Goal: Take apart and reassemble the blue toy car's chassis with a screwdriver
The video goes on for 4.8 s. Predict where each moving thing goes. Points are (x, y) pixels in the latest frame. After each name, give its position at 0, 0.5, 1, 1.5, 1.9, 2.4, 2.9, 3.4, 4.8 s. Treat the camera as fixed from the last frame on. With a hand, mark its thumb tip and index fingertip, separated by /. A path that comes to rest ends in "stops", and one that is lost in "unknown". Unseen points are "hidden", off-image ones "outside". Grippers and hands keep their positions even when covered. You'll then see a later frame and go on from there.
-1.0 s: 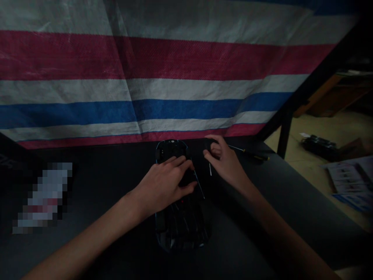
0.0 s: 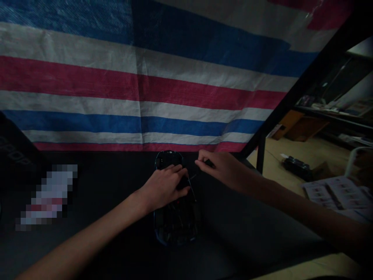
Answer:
right hand: (198, 164)/(203, 168) (196, 165)/(200, 168) (197, 165)/(199, 168) (196, 168)/(197, 170) (196, 173)/(196, 177) (198, 172)/(197, 171) (198, 174)/(198, 178) (195, 172)/(195, 171) (201, 176)/(196, 172)

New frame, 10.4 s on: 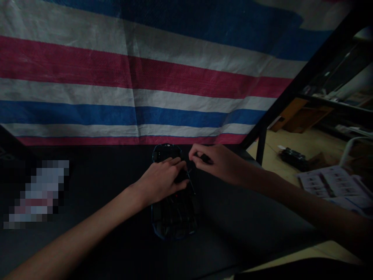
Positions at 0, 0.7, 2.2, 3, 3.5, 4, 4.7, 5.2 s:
black-handled screwdriver: (199, 162) (197, 158) (195, 160) (191, 161) (199, 161) (199, 160) (207, 158) (206, 161)
right hand: (194, 162)/(193, 162) (195, 161)/(192, 155) (191, 160)/(192, 160) (188, 157)/(188, 155) (197, 162)/(195, 157) (198, 154)/(196, 153) (204, 154)/(203, 156) (204, 157)/(204, 160)

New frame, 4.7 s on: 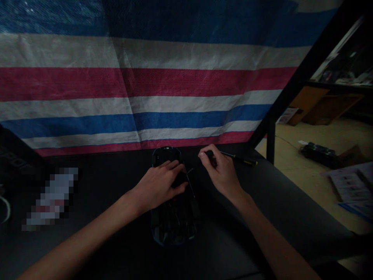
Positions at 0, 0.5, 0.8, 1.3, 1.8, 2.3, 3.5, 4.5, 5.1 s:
black-handled screwdriver: (203, 159) (202, 163) (204, 163) (204, 164) (203, 164) (203, 164) (201, 163) (199, 161) (193, 159)
right hand: (199, 156)/(199, 158) (199, 159)/(200, 162) (201, 160)/(200, 162) (200, 160)/(201, 163) (199, 161)/(200, 163) (199, 160)/(200, 163) (197, 161)/(197, 157) (195, 156)/(194, 160) (188, 159)/(188, 160)

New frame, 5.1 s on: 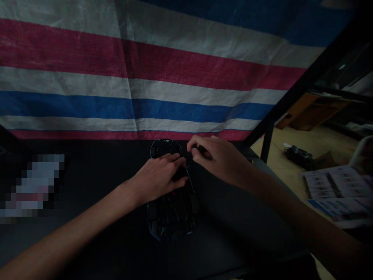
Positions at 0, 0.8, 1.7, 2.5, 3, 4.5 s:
right hand: (192, 153)/(191, 154) (194, 153)/(194, 152) (194, 157)/(192, 155) (194, 157)/(188, 154) (194, 158)/(190, 152) (192, 145)/(180, 140)

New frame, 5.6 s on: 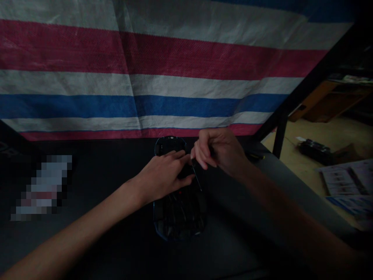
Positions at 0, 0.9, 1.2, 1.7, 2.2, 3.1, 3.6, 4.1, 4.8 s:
black-handled screwdriver: (206, 155) (201, 168) (199, 169) (197, 169) (198, 169) (196, 170) (201, 166) (204, 158) (206, 150)
left hand: (194, 177)/(191, 166) (193, 176)/(194, 168) (192, 175)/(192, 168) (199, 179)/(192, 171) (194, 170)/(188, 171) (194, 165)/(192, 165) (139, 171)/(134, 172) (153, 157)/(149, 140) (162, 163)/(157, 148)
right hand: (201, 151)/(206, 154) (200, 158)/(193, 153) (199, 160)/(192, 154) (197, 161)/(192, 158) (198, 164)/(192, 160) (191, 159)/(190, 159) (202, 160)/(195, 153) (208, 148)/(206, 144) (211, 141)/(214, 145)

